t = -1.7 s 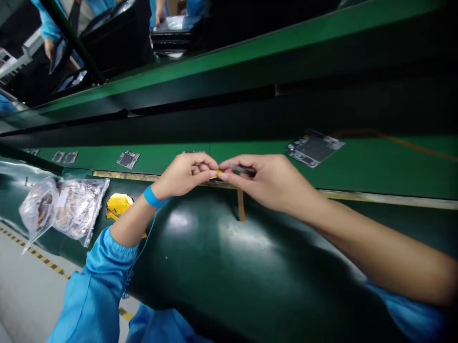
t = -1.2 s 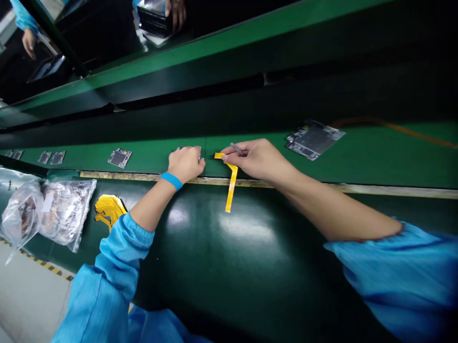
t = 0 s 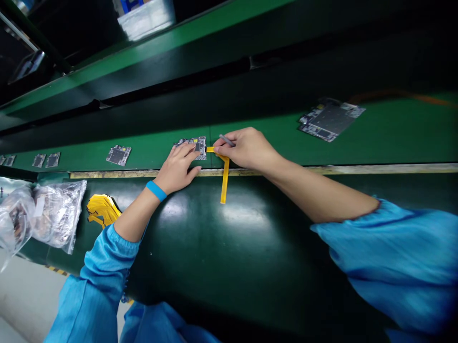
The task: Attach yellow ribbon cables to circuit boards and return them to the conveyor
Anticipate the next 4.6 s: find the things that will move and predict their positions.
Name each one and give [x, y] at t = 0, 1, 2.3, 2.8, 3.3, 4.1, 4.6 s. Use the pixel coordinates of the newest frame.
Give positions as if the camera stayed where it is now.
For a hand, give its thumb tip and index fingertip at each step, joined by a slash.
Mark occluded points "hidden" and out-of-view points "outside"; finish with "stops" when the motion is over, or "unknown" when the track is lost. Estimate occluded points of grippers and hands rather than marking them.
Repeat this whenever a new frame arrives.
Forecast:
yellow ribbon cable: [226, 170] [241, 170] [267, 166] [316, 112] stops
yellow ribbon cable: hidden hidden hidden hidden [115, 223] [107, 212] [180, 183]
circuit board: [192, 148] [202, 147] [288, 125] stops
gray metal tweezers: [227, 140] [236, 141] [290, 150] [237, 155] [199, 159] [122, 198] [190, 157]
left hand: [195, 167]/[201, 156] [212, 171]/[215, 153] [211, 168]/[210, 157] [115, 193]/[118, 191] [100, 221]/[99, 216] [91, 205]/[97, 204] [169, 162]/[165, 163]
right hand: [212, 150]/[212, 151] [223, 149]/[221, 152] [255, 161]/[283, 170] unknown

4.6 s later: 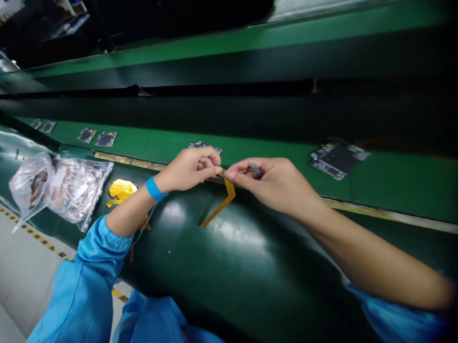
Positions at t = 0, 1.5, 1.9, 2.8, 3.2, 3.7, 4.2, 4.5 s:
yellow ribbon cable: [229, 196] [238, 186] [244, 187] [250, 188] [251, 186] [247, 183] [264, 185] [270, 187]
circuit board: [205, 150] [222, 153] [226, 154] [233, 157] [235, 156] [233, 152] [237, 153] [243, 154]
gray metal tweezers: [255, 171] [255, 157] [258, 157] [263, 157] [264, 158] [260, 154] [280, 157] [283, 163]
left hand: [217, 168]/[213, 168] [226, 162]/[225, 165] [228, 164]/[227, 166] [231, 166]/[232, 170] [237, 173]/[239, 171] [237, 184]/[240, 166] [244, 185]/[245, 168] [252, 190]/[250, 171]
right hand: [218, 170]/[226, 179] [238, 166]/[240, 167] [242, 166]/[245, 169] [249, 166]/[253, 169] [252, 165]/[255, 169] [249, 162]/[251, 166] [266, 158]/[264, 159] [263, 164]/[277, 176]

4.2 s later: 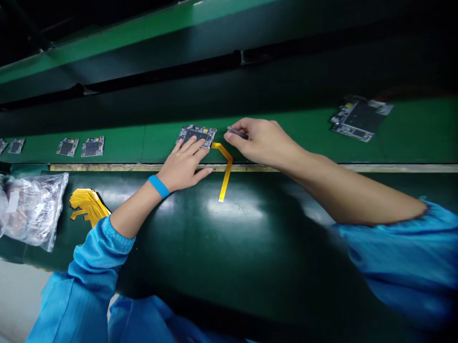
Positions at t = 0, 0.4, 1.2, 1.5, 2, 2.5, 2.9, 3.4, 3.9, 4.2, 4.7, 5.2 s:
yellow ribbon cable: [229, 165] [235, 166] [244, 168] [245, 172] [251, 172] [260, 169] [267, 170] [279, 164] [301, 164] [288, 195] [220, 235] [206, 237]
circuit board: [197, 137] [202, 138] [212, 137] [215, 136] [220, 135] [226, 134] [231, 132] [240, 133] [249, 133] [227, 164] [183, 209] [181, 209]
gray metal tweezers: [237, 132] [241, 139] [260, 139] hidden hidden hidden hidden [292, 139] [311, 136] [291, 166] [216, 207] [212, 211]
left hand: [210, 170]/[209, 152] [218, 174]/[215, 154] [235, 173]/[227, 149] [235, 170]/[229, 146] [243, 172]/[235, 145] [250, 166]/[241, 143] [255, 165]/[247, 141] [237, 145]/[251, 126] [240, 145]/[254, 126] [217, 178]/[223, 160] [183, 225]/[188, 202] [196, 251]/[197, 214]
right hand: [224, 136]/[224, 139] [224, 144]/[239, 153] [240, 146]/[238, 143] [237, 160]/[234, 147] [243, 160]/[237, 144] [253, 155]/[246, 143] [255, 154]/[252, 138] [269, 142]/[270, 142] [282, 136]/[280, 139] [256, 167]/[256, 174] [201, 209]/[210, 217] [193, 209]/[211, 223]

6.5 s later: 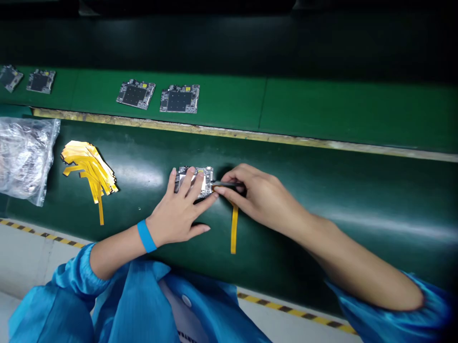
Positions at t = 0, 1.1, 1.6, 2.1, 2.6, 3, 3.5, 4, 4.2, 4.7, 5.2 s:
yellow ribbon cable: [235, 213] [332, 76] stops
yellow ribbon cable: hidden [83, 198] [94, 189] [84, 186] [193, 200] [287, 201] [283, 202] [258, 198] [255, 198] [251, 199] [250, 199]
circuit board: [194, 182] [358, 77] stops
circuit board: [180, 99] [186, 106] [186, 140] [186, 177] [192, 168] [207, 172] [201, 171] [199, 172] [197, 171] stops
gray metal tweezers: [229, 185] [219, 90] [215, 124] [212, 163] [239, 188] [267, 182] [254, 181] [239, 179] stops
left hand: [208, 227]/[215, 192] [88, 179]/[90, 175] [69, 177]/[70, 173] [42, 177]/[43, 182] [199, 179]/[198, 185] [223, 176]/[221, 176] [214, 181]/[206, 179] [198, 190]/[200, 186] [198, 197]/[211, 183] [197, 205]/[209, 181] [198, 208]/[209, 181]
right hand: [218, 187]/[219, 186] [201, 107]/[213, 90] unknown

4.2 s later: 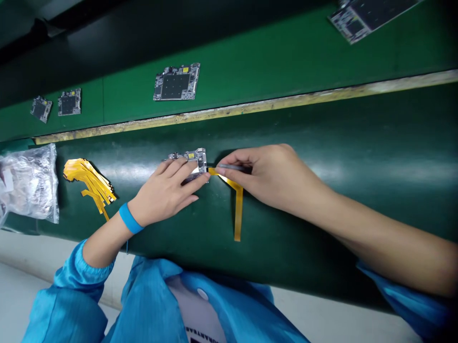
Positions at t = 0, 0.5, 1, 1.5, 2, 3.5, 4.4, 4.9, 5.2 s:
yellow ribbon cable: [239, 194] [237, 194] [236, 195] [232, 195] [225, 196] [217, 193] outside stops
yellow ribbon cable: hidden hidden hidden hidden hidden hidden [97, 209] [101, 208] [108, 206]
circuit board: [188, 167] [186, 167] [187, 167] [185, 167] [183, 167] [176, 170] [246, 70] stops
gray metal tweezers: [234, 168] [232, 165] [234, 164] [232, 164] [225, 164] [228, 173] hidden hidden hidden
left hand: [195, 194]/[206, 177] [197, 202]/[205, 174] [198, 206]/[205, 175] [197, 205]/[204, 175] [194, 205]/[201, 175] [196, 202]/[201, 173] [181, 201]/[183, 184] [81, 196]/[84, 193] [85, 200]/[88, 198]
right hand: [212, 169]/[215, 177] [213, 168]/[214, 175] [214, 168]/[219, 176] [208, 168]/[216, 175] [199, 168]/[214, 178] [208, 173]/[220, 182] unknown

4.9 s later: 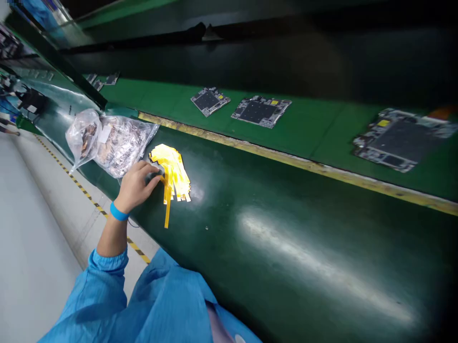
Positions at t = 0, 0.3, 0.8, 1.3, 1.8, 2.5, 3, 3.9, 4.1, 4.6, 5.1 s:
yellow ribbon cable: [168, 195] [168, 196] [200, 195] outside [426, 342] [388, 309] [369, 296] [361, 293] [358, 291] [346, 285] [361, 295]
circuit board: hidden hidden [326, 242] [348, 239] [304, 225] [308, 223] [307, 223] [302, 221] [300, 219] [290, 216] [289, 215]
gray metal tweezers: hidden hidden [450, 269] outside outside [420, 277] [393, 263] [380, 257] [372, 255] [358, 247] [365, 251]
left hand: [159, 175]/[160, 173] [154, 178]/[156, 178] [173, 184]/[168, 189] [368, 290]/[353, 275] [296, 244]/[309, 220] [306, 244]/[319, 239] [302, 240]/[306, 232] [293, 237]/[297, 230] [288, 239]/[297, 230] [276, 259]/[308, 236] [276, 260]/[311, 237]

